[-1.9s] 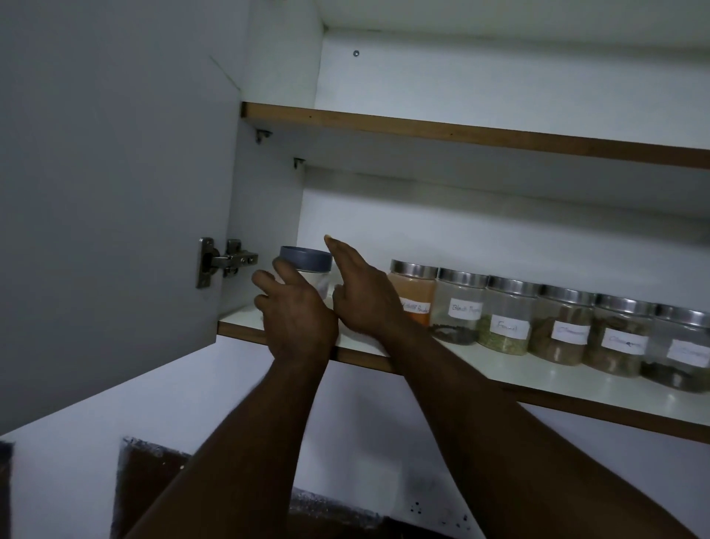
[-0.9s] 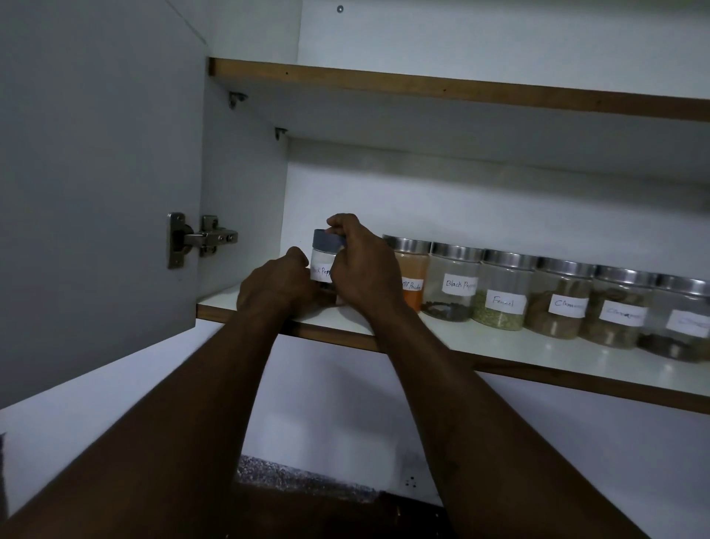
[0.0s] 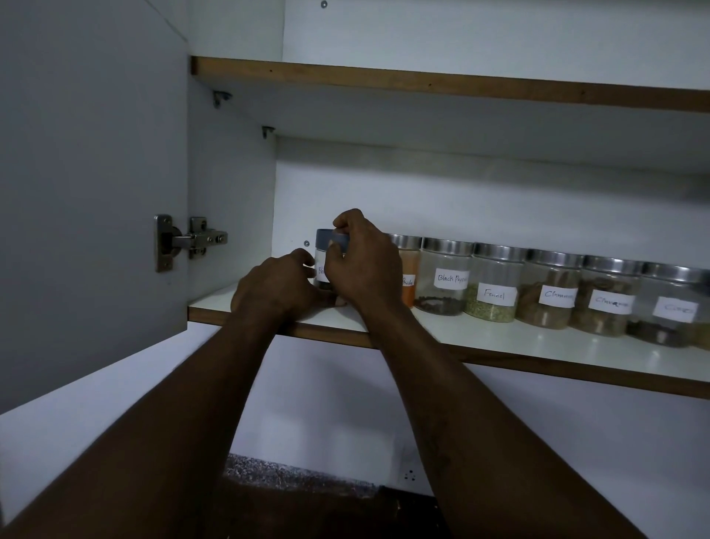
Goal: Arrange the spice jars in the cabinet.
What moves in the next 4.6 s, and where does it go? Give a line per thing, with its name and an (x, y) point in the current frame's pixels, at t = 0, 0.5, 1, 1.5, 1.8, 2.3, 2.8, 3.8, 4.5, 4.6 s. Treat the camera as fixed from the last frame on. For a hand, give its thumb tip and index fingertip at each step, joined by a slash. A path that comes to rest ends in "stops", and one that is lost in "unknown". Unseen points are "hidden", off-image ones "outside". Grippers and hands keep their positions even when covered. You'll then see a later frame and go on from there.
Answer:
coriander powder jar with grey lid: hidden outside outside outside outside outside outside outside (702, 306) (689, 303)
left hand: (345, 298)/(313, 262) (344, 298)/(304, 264) (367, 307)/(355, 299) (601, 338)/(591, 330) outside outside outside outside outside outside
right hand: (335, 243)/(340, 224) (365, 229)/(361, 210) (500, 314)/(497, 309) outside outside outside outside outside (704, 292)/(692, 279) (692, 289)/(681, 278)

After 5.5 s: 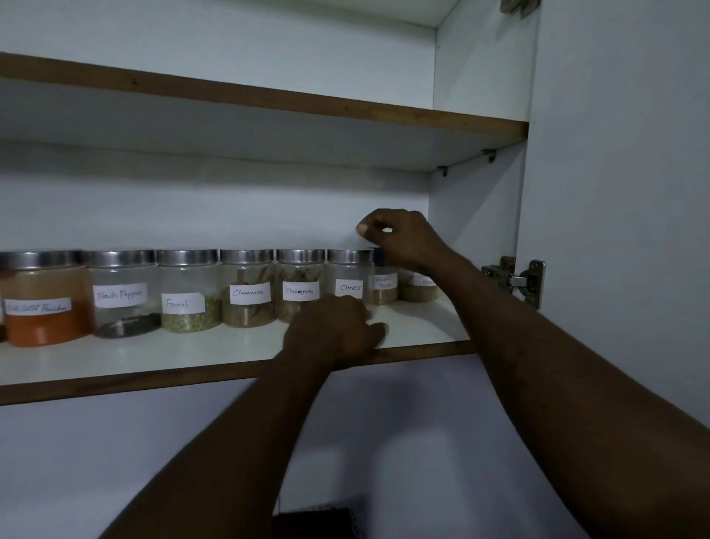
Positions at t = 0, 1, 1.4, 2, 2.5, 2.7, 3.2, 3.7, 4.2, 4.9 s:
cinnamon jar with steel lid: (247, 288) (247, 288) (247, 288) (247, 288) (247, 288) (247, 288) (241, 287) (241, 279) (214, 282) (214, 282)
left hand: (386, 322)/(368, 313) (336, 326)/(306, 332) (333, 327)/(303, 334) (275, 330)/(251, 334) (276, 329)/(254, 333) (275, 330)/(251, 338) (207, 332)/(182, 341) (196, 332)/(178, 338) (198, 333)/(175, 342) (143, 336)/(153, 322)
right hand: (362, 227)/(361, 231) (336, 261)/(335, 247) (302, 222)/(306, 227) (290, 272)/(290, 251) (291, 271)/(290, 249) (290, 264)/(293, 223) (235, 276)/(242, 249) (247, 271)/(248, 251) (233, 250)/(244, 214) (177, 263)/(188, 244)

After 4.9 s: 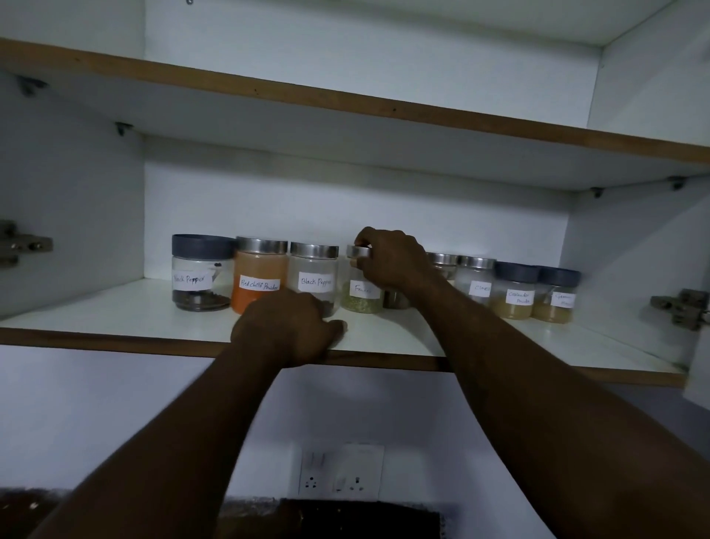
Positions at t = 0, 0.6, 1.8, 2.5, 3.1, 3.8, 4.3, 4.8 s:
fennel jar with steel lid: (365, 279) (356, 276) (352, 272) stops
left hand: (347, 321)/(334, 309) (346, 321)/(326, 313) (291, 314)/(263, 330) (290, 314)/(264, 326) (215, 304)/(212, 301) (213, 305)/(209, 304) (177, 303)/(149, 321) (182, 300)/(147, 317)
right hand: (351, 260)/(357, 243) (356, 258)/(353, 244) (307, 259)/(316, 245) (300, 246)/(318, 220) (256, 256)/(262, 240) (265, 249)/(267, 238) (216, 211)/(229, 203) (190, 253)/(207, 242)

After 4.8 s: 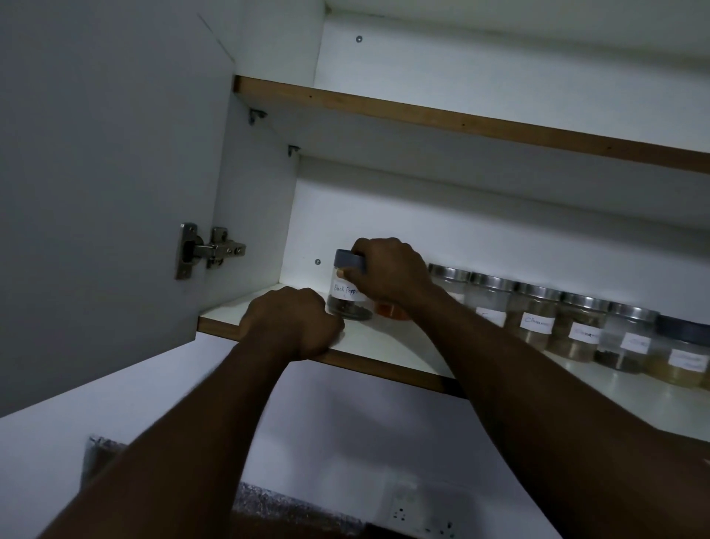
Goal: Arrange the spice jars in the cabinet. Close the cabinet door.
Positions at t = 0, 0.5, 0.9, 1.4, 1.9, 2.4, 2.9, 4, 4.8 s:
left-hinged wooden cabinet door: (105, 189) (105, 189) (105, 189) (105, 189) (105, 189) (105, 189) (105, 189) (318, 93) (365, 111)
left hand: (338, 313)/(309, 324) (336, 314)/(313, 322) (335, 314)/(309, 324) (335, 318)/(310, 328) (323, 317)/(310, 323) (202, 520)/(191, 428) unknown
right hand: (344, 268)/(356, 259) (357, 268)/(358, 259) (363, 269)/(360, 261) (368, 290)/(362, 283) (392, 354)/(391, 351) (245, 529)/(256, 451) unknown

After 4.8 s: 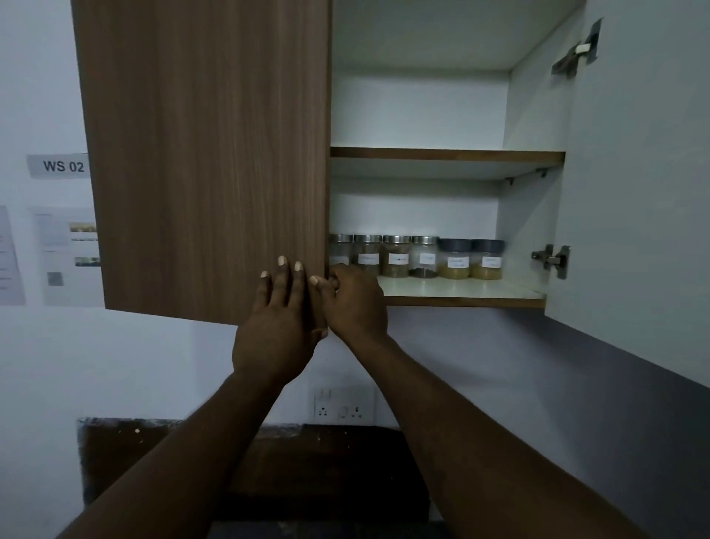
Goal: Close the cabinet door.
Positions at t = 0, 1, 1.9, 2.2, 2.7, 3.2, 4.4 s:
left-hinged wooden cabinet door: (211, 144) (210, 153) (281, 177) stops
right-hinged wooden cabinet door: (641, 167) (641, 167) (641, 167) (641, 167) outside outside (469, 144)
left hand: (328, 325)/(294, 264) (315, 329)/(314, 272) (464, 328)/(479, 272) (656, 354)/(690, 268) outside outside (355, 295)/(341, 239)
right hand: (318, 273)/(327, 278) (329, 281)/(347, 285) (487, 302)/(503, 303) (697, 331)/outside outside outside (344, 296)/(365, 273)

